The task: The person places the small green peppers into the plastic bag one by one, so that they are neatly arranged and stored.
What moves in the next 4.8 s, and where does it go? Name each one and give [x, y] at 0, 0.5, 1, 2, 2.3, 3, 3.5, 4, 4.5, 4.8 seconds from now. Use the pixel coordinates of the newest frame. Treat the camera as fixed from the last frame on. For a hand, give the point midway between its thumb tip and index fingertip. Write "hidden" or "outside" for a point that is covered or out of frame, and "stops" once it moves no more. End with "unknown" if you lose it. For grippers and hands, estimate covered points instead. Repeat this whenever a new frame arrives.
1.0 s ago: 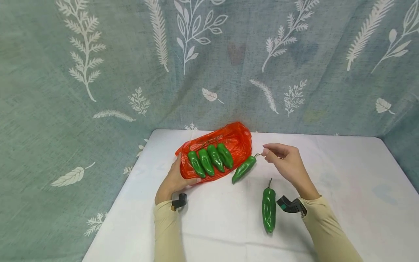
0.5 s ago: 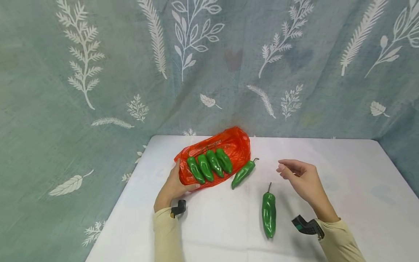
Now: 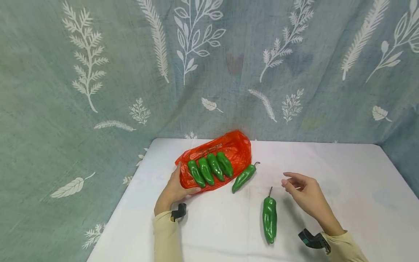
green pepper: [270, 219] [270, 219] [270, 219] [270, 221] [269, 221] [265, 222] [264, 222] [264, 221] [263, 216] [263, 212]
right hand: [274, 177] [270, 187] [267, 197] [263, 207] [261, 208] [257, 208] [255, 211] [255, 211] [255, 206] [255, 202]

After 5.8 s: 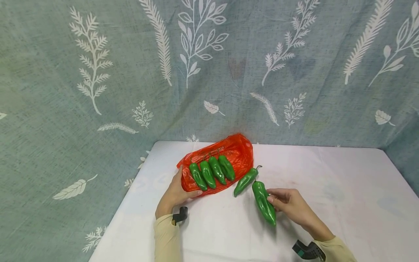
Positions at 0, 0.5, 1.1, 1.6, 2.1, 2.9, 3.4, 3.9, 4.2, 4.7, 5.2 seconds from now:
green pepper: [264, 203] [261, 190] [259, 179] [255, 169] [250, 161] [242, 156] [239, 156] [239, 159] [239, 160] [237, 162] [236, 162]
right hand: [257, 194] [256, 183] [254, 173] [250, 164] [245, 156] [238, 152] [235, 152] [234, 155] [234, 156] [232, 157] [231, 159]

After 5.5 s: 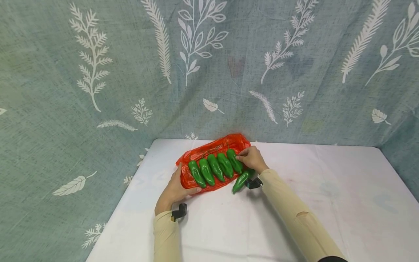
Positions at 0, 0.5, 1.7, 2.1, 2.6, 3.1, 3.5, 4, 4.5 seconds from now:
right hand: [229, 157] [232, 153] [251, 159] [251, 164] [249, 168] [247, 170] [245, 172] stops

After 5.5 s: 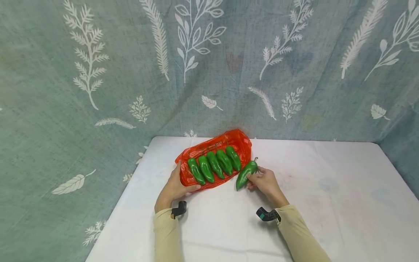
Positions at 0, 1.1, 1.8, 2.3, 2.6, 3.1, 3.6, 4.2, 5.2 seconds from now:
green pepper: [247, 174] [253, 168] [255, 167] [258, 165] [259, 164] [260, 159] [257, 155] [254, 150] [251, 146]
right hand: [244, 170] [251, 166] [253, 165] [255, 163] [256, 162] [257, 157] [255, 153] [252, 148] [248, 143]

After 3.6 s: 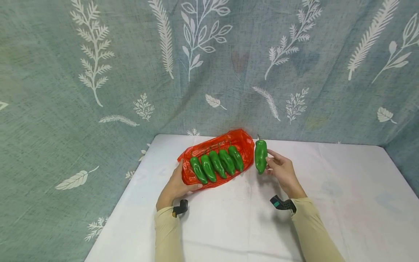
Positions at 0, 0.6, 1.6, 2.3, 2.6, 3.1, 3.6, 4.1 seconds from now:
green pepper: [261, 156] [258, 151] [255, 147] [248, 147] [247, 149] [246, 151] stops
right hand: [259, 153] [255, 148] [251, 143] [244, 142] [243, 144] [241, 146] stops

